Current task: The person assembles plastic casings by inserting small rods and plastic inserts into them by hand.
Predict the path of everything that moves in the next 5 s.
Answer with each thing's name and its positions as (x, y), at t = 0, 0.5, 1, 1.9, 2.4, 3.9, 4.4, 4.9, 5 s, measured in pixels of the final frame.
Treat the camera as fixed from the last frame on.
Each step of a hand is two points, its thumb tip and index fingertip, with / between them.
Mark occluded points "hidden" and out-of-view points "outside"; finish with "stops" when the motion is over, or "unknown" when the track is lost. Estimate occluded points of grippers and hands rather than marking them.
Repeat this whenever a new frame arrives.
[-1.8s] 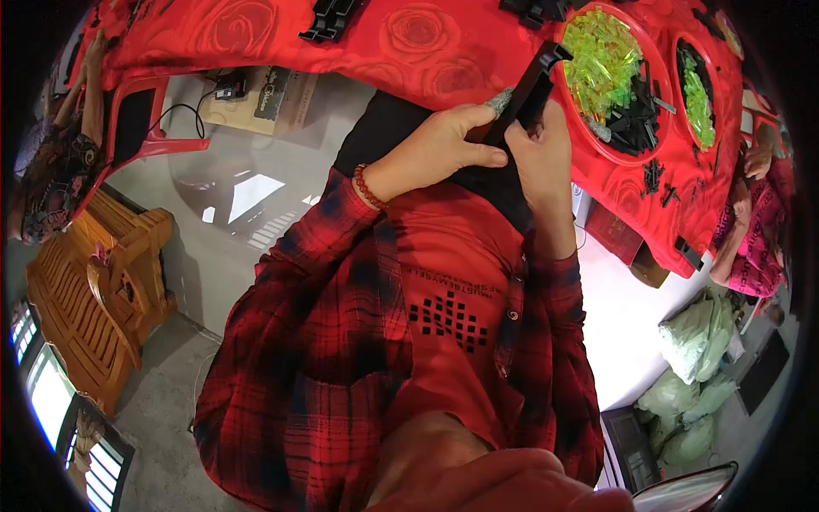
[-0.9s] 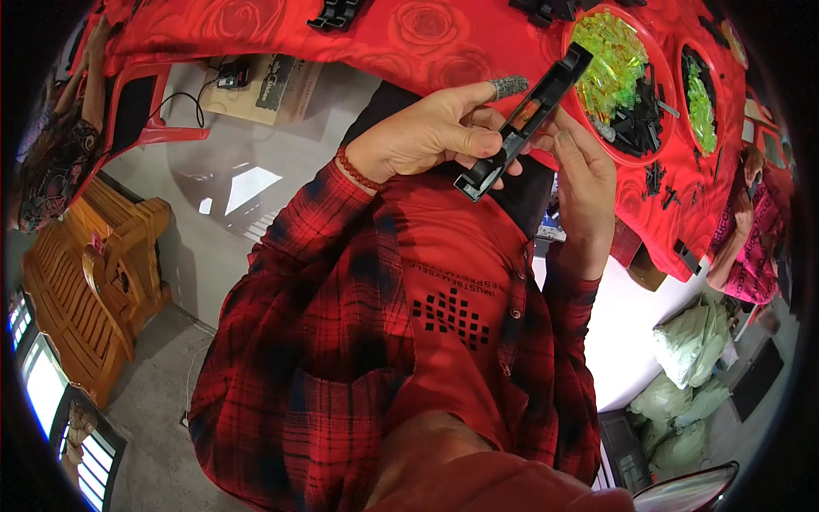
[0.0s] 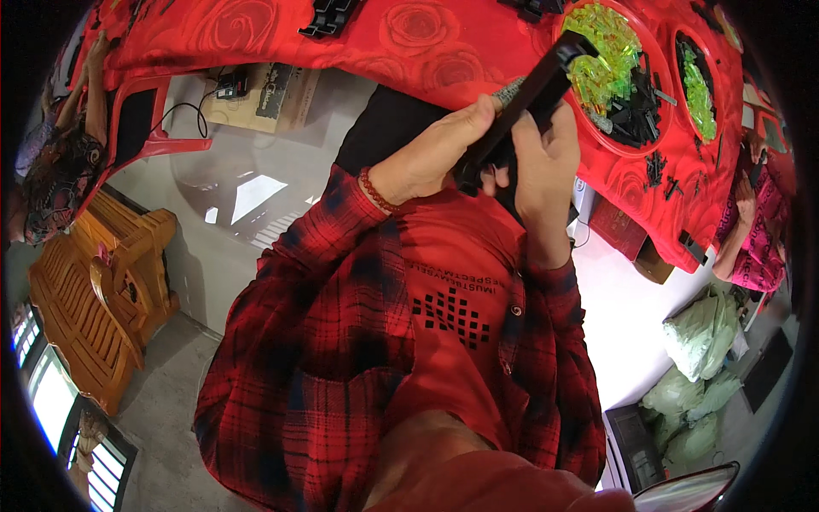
long black plastic casing: (522, 105) (516, 97) (483, 95) (502, 93) (501, 93) (497, 97) (520, 117) (511, 118) (508, 117)
small black rod: hidden hidden hidden hidden hidden (564, 107) (571, 106) (514, 105) (503, 109)
left hand: (487, 99)/(524, 118) (486, 99)/(509, 102) (465, 88)/(481, 114) (497, 128)/(468, 105) (496, 127)/(467, 103) (486, 120)/(487, 94) (483, 107)/(511, 117) (467, 96)/(498, 123) (465, 94)/(491, 120)
right hand: (519, 109)/(521, 100) (501, 108)/(506, 109) (567, 129)/(571, 109) (622, 115)/(636, 107) (619, 109)/(626, 101) (568, 108)/(568, 82) (593, 100)/(588, 88) (534, 101)/(535, 96) (521, 102)/(523, 99)

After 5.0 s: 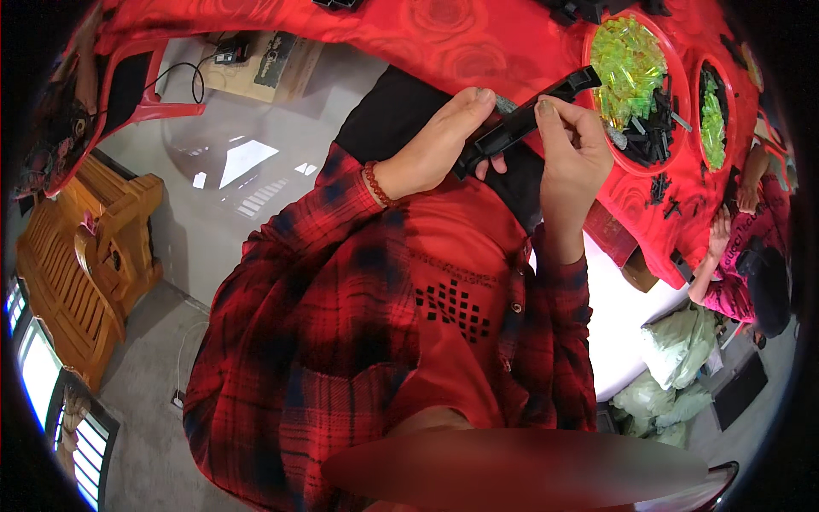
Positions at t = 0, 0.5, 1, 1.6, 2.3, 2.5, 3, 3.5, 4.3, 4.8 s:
long black plastic casing: (525, 119) (519, 121) (512, 120) (511, 118) (520, 114) (529, 135) (525, 147) (524, 161) (529, 149) (528, 134)
small black rod: (522, 110) (515, 114) (507, 119) hidden hidden hidden hidden hidden hidden hidden
left hand: (484, 90)/(506, 119) (480, 94)/(494, 114) (482, 96)/(496, 116) (496, 112)/(498, 117) (504, 124)/(493, 136) (509, 143)/(500, 150) (511, 154)/(502, 161) (513, 166)/(506, 170) (504, 157)/(507, 157) (479, 71)/(510, 97)
right hand: (541, 107)/(544, 104) (533, 112)/(538, 112) (525, 108)/(529, 107) (523, 102)/(529, 104) (575, 122)/(592, 107) (590, 119)/(618, 102) (558, 125)/(583, 101) (546, 146)/(583, 123) (569, 130)/(583, 112) (609, 138)/(609, 125)

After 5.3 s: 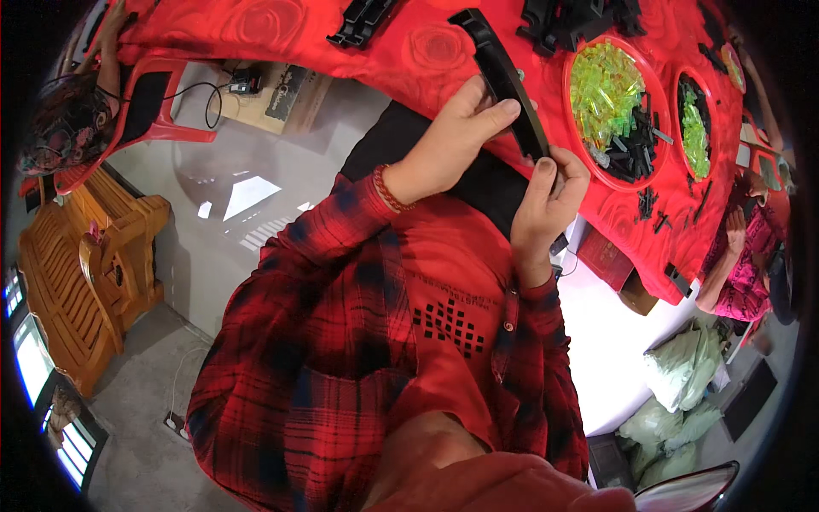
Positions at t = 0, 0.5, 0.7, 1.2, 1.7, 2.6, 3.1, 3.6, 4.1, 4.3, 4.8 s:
long black plastic casing: (509, 92) (540, 119) (547, 135) (545, 154) (530, 176) (538, 158) (529, 163) (512, 171) stops
left hand: (510, 102)/(521, 84) (518, 126)/(516, 122) (527, 147)/(514, 138) (533, 160)/(518, 160) (527, 178)/(521, 154) (516, 162)/(524, 159) (512, 169)/(507, 162) (503, 175)/(501, 162) (505, 166)/(507, 156) (501, 174)/(504, 163) (496, 170)/(495, 160)
right hand: (541, 160)/(554, 147) (596, 145)/(600, 108) (615, 126)/(620, 89) (591, 138)/(598, 113) (562, 167)/(586, 143) (590, 138)/(585, 114) (573, 155)/(586, 133) (549, 160)/(567, 137) stops

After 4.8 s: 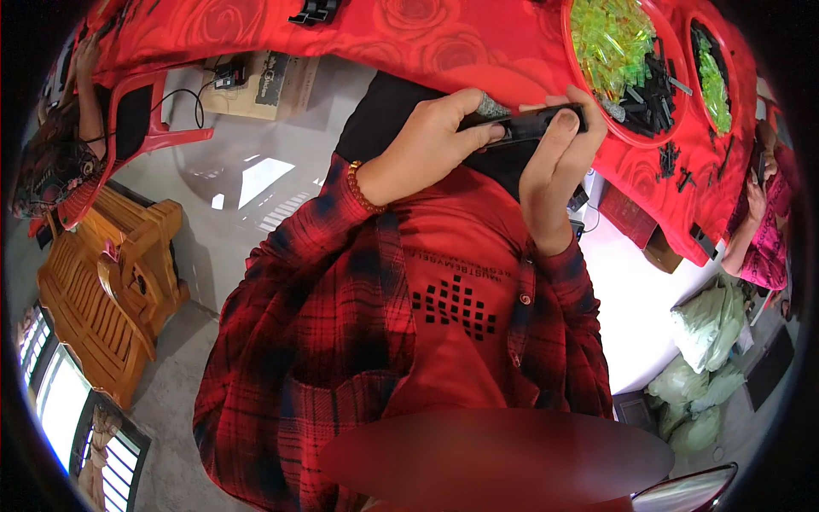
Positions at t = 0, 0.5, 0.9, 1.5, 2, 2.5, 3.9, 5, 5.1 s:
long black plastic casing: (514, 128) (507, 103) (472, 57) (487, 60) (492, 60) (485, 62) (489, 61) (482, 70) (479, 69)
translucent yellow-green plastic insert: hidden hidden hidden hidden (597, 48) (524, 61) (538, 61) (596, 82) (599, 83)
left hand: (497, 132)/(495, 122) (482, 108)/(487, 106) (455, 60)/(456, 47) (474, 56)/(461, 44) (477, 57)/(461, 45) (482, 59)/(463, 43) (480, 57)/(463, 42) (478, 75)/(494, 62) (474, 76)/(491, 59)
right hand: (562, 115)/(571, 92) (568, 85)/(562, 69) (615, 62)/(623, 53) (594, 43)/(601, 50) (604, 42)/(608, 50) (523, 65)/(525, 52) (548, 65)/(551, 56) (608, 88)/(607, 77) (611, 90)/(612, 80)

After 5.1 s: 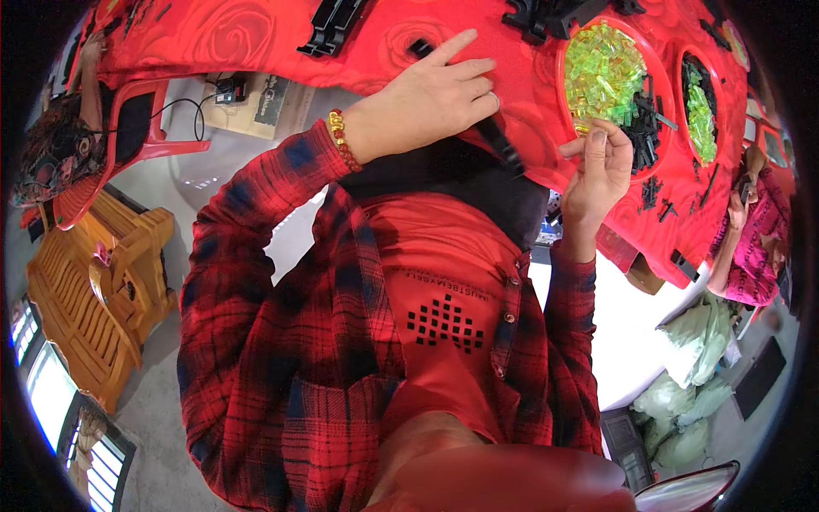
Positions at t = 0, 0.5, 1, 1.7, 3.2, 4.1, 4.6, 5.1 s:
long black plastic casing: (473, 110) (482, 103) (481, 105) (482, 106) (502, 153) (495, 144) (486, 128) (493, 120)
translucent yellow-green plastic insert: (586, 124) (527, 111) (514, 108) (514, 107) hidden hidden hidden hidden
left hand: (468, 116)/(485, 100) (459, 119)/(460, 82) (458, 123)/(448, 93) (461, 123)/(447, 94) (479, 130)/(496, 140) (473, 127)/(510, 133) (476, 127)/(497, 117) (484, 128)/(505, 116)
right hand: (596, 132)/(598, 121) (529, 118)/(537, 103) (513, 111)/(522, 102) (512, 111)/(518, 101) (585, 111)/(582, 104) (566, 142)/(574, 121) (493, 160)/(516, 107) (490, 156)/(509, 112)

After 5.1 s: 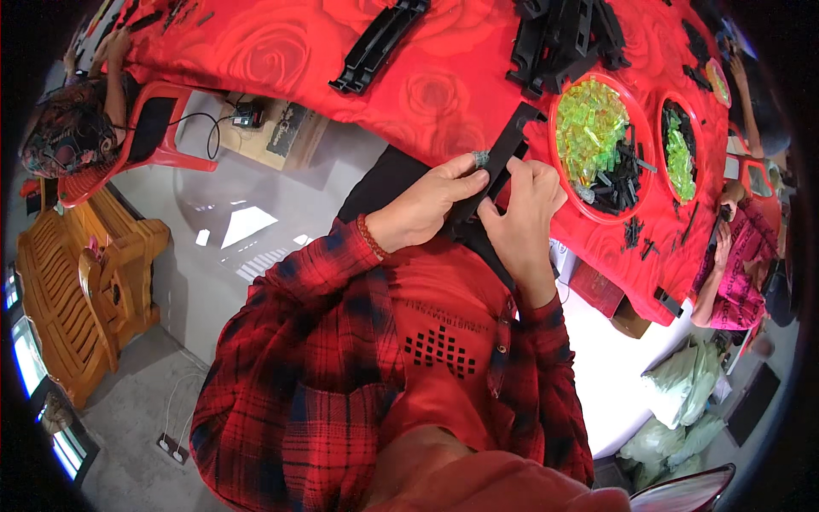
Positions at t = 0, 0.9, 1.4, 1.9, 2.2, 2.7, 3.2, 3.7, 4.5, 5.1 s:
long black plastic casing: (494, 166) (502, 165) (503, 166) (504, 165) (504, 167) (510, 161) (498, 145) (507, 153) (341, 27) (364, 36)
left hand: (486, 172)/(504, 163) (483, 168)/(485, 149) (484, 168)/(487, 150) (484, 168)/(487, 150) (486, 168)/(489, 150) (492, 164)/(492, 148) (490, 162)/(489, 158) (489, 163)/(492, 156) (342, 26)/(340, 27) (362, 27)/(354, 27)
right hand: (489, 198)/(508, 159) (487, 193)/(514, 162) (489, 192)/(515, 163) (491, 192)/(515, 162) (491, 193)/(515, 164) (494, 183)/(522, 160) (486, 178)/(506, 145) (491, 178)/(517, 157) (504, 165)/(496, 149) (503, 164)/(499, 148)

